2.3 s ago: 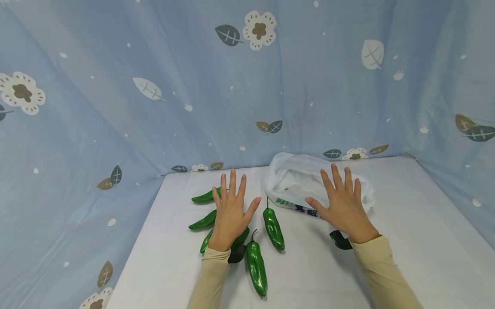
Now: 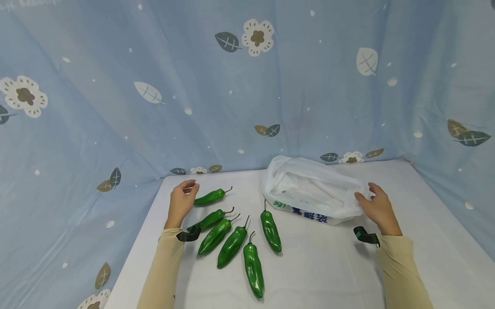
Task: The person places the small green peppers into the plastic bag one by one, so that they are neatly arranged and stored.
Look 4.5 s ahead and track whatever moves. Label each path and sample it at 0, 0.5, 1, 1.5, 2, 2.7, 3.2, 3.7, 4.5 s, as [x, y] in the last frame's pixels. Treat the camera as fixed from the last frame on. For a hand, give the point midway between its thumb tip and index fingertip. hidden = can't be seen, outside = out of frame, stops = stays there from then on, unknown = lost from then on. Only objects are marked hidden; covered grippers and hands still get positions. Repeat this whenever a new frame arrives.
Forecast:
small green pepper: [210, 198] [210, 198] [211, 198] [211, 198] [212, 199] [212, 201] [212, 201] [213, 198] [226, 194]
left hand: [193, 183] [196, 185] [198, 192] [200, 197] [202, 201] [204, 203] [205, 203] [206, 199] [219, 195]
right hand: [367, 188] [364, 191] [360, 192] [358, 192] stops

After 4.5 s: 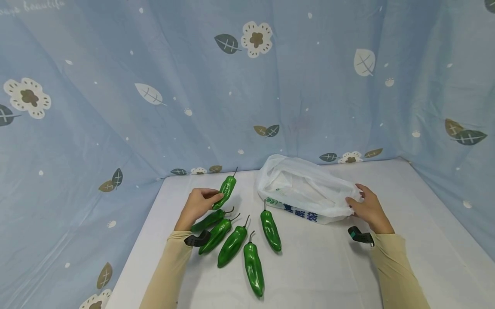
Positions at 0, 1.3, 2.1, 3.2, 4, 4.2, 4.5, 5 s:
small green pepper: [225, 191] [248, 190] [266, 188] [296, 185] [308, 187] [312, 189] [317, 191] [321, 197]
left hand: [219, 195] [244, 195] [260, 192] [292, 188] [306, 192] [309, 193] [313, 196] [317, 201]

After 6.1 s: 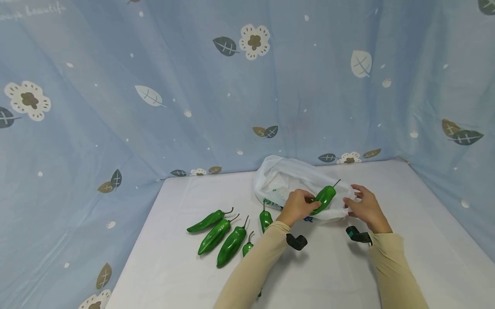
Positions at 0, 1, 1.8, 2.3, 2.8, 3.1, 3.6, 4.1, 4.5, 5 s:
left hand: [319, 203] [322, 206] [322, 209] [319, 204] [311, 198] [304, 194] [277, 189] [258, 191] [245, 192] [224, 188]

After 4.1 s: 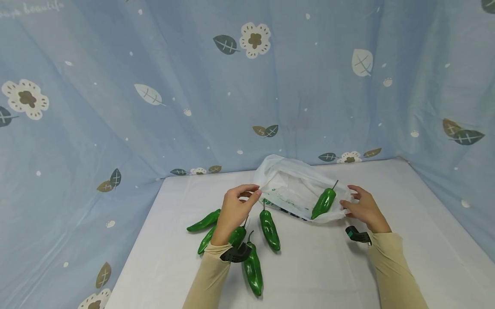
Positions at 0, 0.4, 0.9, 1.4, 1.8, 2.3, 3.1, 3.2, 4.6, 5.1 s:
left hand: [259, 191] [245, 192] [224, 188] [211, 189] [208, 192] [205, 198] [203, 210] [203, 211] [203, 223] [204, 219]

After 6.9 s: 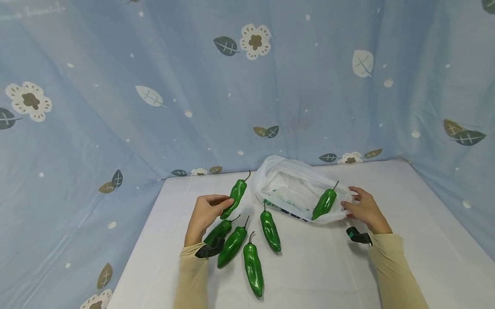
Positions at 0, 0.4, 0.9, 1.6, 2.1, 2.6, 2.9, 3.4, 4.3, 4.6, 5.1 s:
small green pepper: [234, 197] [245, 193] [258, 190] [276, 186] [285, 185] [293, 184] [299, 186] [305, 188] [309, 194] stops
white plastic bag: [304, 190] [303, 190] [304, 190] [303, 189] [304, 189] [306, 190] [310, 190] [297, 180] [300, 182] stops
left hand: [230, 201] [241, 196] [253, 192] [272, 188] [282, 186] [290, 187] [295, 188] [301, 190] [306, 197] stops

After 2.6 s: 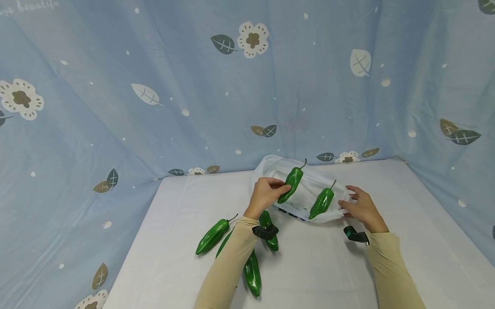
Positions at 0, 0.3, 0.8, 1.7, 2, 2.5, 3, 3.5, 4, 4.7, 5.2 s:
small green pepper: [291, 184] [297, 185] [303, 187] [307, 193] [307, 195] [308, 196] [308, 197] stops
white plastic bag: [304, 190] [308, 189] [294, 179] [297, 181] stops
left hand: [287, 187] [292, 187] [299, 190] [304, 196] [305, 198] [305, 199] stops

